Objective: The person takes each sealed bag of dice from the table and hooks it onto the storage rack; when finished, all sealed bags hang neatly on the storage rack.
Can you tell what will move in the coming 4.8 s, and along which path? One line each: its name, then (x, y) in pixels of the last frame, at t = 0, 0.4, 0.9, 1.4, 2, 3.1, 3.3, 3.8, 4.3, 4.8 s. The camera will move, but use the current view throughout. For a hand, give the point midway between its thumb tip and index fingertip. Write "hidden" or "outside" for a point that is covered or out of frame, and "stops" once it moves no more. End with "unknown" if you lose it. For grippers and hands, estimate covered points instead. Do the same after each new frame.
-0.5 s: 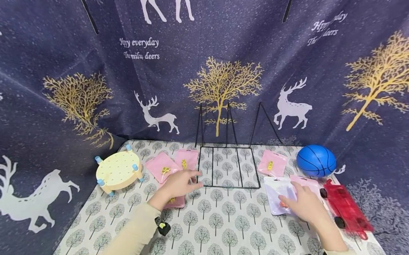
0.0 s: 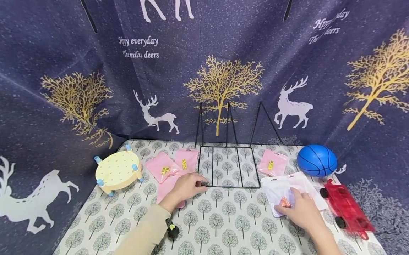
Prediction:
lavender bag of orange dice: (281, 196) (280, 195) (280, 194) (280, 193) (283, 184) (283, 171) (285, 168) (282, 163) (279, 159) (274, 148)
right hand: (284, 198) (285, 196) (286, 196) (287, 195) (290, 189) (286, 177) (287, 175) (284, 169) (280, 164) (275, 153)

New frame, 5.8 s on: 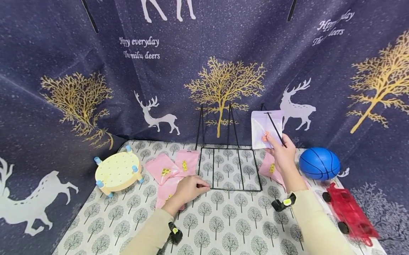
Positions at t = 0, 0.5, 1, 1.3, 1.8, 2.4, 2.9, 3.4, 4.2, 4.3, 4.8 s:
pink bag of orange dice: (318, 197) (318, 197) (318, 197) (318, 197) (318, 197) (318, 197) (305, 191) (305, 194) (308, 198) stops
right hand: (269, 135) (268, 132) (271, 136) (273, 141) (277, 157) (291, 180) (296, 187) (300, 192) (305, 197) (306, 196) (304, 201)

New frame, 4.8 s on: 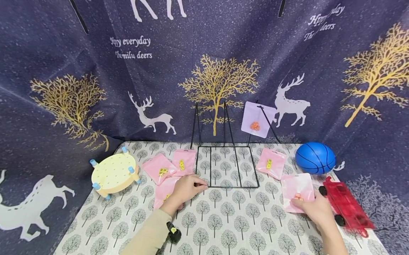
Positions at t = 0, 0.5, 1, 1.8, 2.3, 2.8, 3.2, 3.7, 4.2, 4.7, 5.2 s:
pink bag of orange dice: (298, 192) (298, 190) (300, 184) (294, 176) (288, 172) (281, 166) (279, 162) (275, 157) (269, 145) (265, 135) (263, 130)
right hand: (300, 196) (302, 194) (302, 189) (293, 183) (289, 180) (283, 174) (280, 171) (277, 164) (271, 152) (266, 141) (265, 137)

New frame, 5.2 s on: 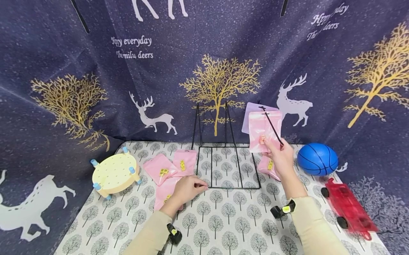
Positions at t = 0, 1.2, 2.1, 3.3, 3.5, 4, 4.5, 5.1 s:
pink bag of yellow dice: (268, 165) (268, 165) (274, 163) (277, 170) (277, 171) (280, 177) (274, 181) (259, 178)
right hand: (267, 138) (275, 156) (277, 162) (280, 175) (279, 178) (284, 182) (280, 185) (264, 186)

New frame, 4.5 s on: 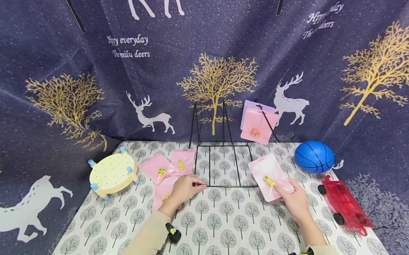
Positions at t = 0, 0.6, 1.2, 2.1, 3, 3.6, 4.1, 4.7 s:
pink bag of yellow dice: (270, 177) (254, 176) (244, 170) (238, 162) (233, 157) (230, 142) (227, 127) (225, 120)
right hand: (277, 183) (262, 184) (251, 181) (245, 172) (237, 166) (234, 150) (230, 133) (228, 127)

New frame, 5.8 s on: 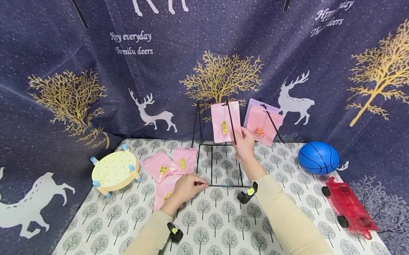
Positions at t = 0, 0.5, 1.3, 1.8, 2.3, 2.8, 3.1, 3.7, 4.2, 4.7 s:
left hand: (207, 186) (207, 186) (207, 186) (207, 186) (207, 186) (207, 186) (207, 186) (197, 184) (174, 188) (165, 190)
right hand: (231, 128) (234, 126) (234, 127) (234, 127) (235, 132) (241, 146) (245, 161) (247, 183) (252, 189) (250, 189)

